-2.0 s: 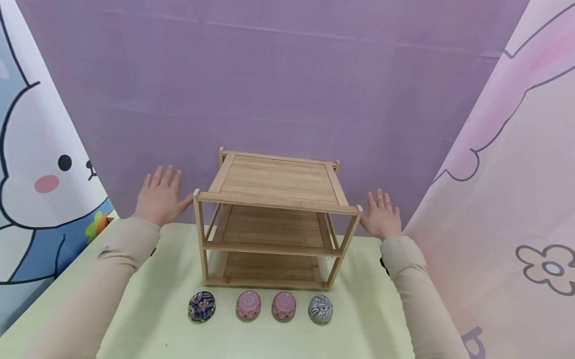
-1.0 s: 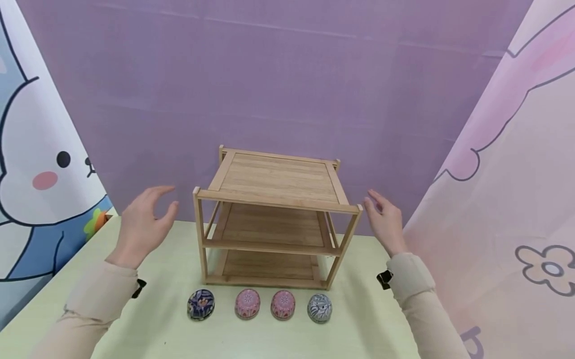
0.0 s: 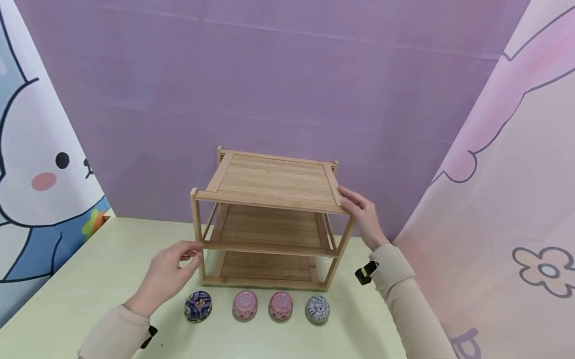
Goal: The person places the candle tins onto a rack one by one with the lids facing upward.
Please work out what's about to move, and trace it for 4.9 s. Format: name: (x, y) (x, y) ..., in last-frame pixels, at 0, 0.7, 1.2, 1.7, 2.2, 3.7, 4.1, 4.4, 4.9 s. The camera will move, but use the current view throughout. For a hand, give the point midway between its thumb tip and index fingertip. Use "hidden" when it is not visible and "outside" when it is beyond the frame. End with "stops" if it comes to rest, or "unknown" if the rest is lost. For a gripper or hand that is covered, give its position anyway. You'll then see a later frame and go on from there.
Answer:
dark blue patterned candle tin: (198, 306) (198, 306) (198, 306) (198, 306) (198, 306) (204, 308) (208, 302) (215, 291) (223, 274)
left hand: (198, 251) (207, 265) (208, 280) (204, 296) (199, 301) (206, 301) (209, 292) (209, 282) (223, 272)

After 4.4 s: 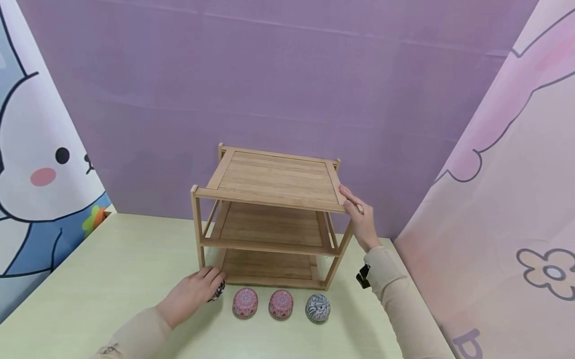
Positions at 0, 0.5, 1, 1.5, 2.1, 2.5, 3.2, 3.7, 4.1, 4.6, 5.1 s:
dark blue patterned candle tin: (215, 290) (223, 273) (229, 269) (235, 268) (252, 257) (267, 243) (286, 218) (298, 191) (307, 182) (315, 179) (326, 183)
left hand: (210, 280) (224, 271) (234, 270) (238, 271) (258, 260) (273, 246) (292, 219) (304, 193) (311, 183) (319, 180) (328, 183)

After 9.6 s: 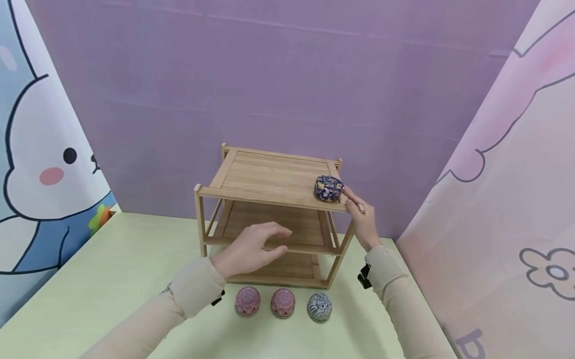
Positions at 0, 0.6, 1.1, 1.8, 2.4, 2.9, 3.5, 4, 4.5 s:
pink patterned candle tin: (247, 301) (247, 301) (247, 301) hidden hidden hidden (256, 297) (256, 292) (256, 288)
left hand: (288, 242) (267, 279) (256, 299) (251, 304) (255, 305) (253, 305) (256, 294) (255, 286) (256, 287)

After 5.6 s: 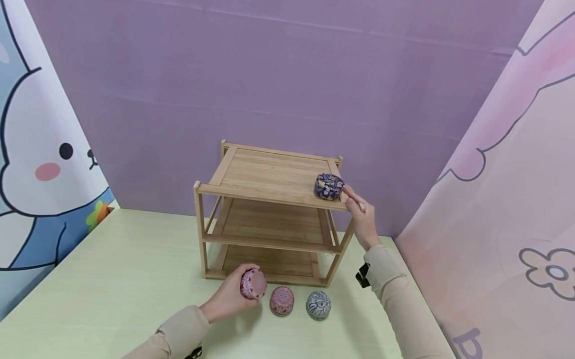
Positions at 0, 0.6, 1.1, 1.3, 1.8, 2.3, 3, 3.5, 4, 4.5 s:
pink patterned candle tin: (253, 285) (254, 286) (254, 288) (255, 288) (259, 282) (264, 264) (273, 233) (283, 215) (288, 192) (298, 176)
left hand: (257, 286) (257, 289) (257, 289) (258, 290) (262, 285) (269, 266) (281, 234) (289, 216) (295, 192) (302, 176)

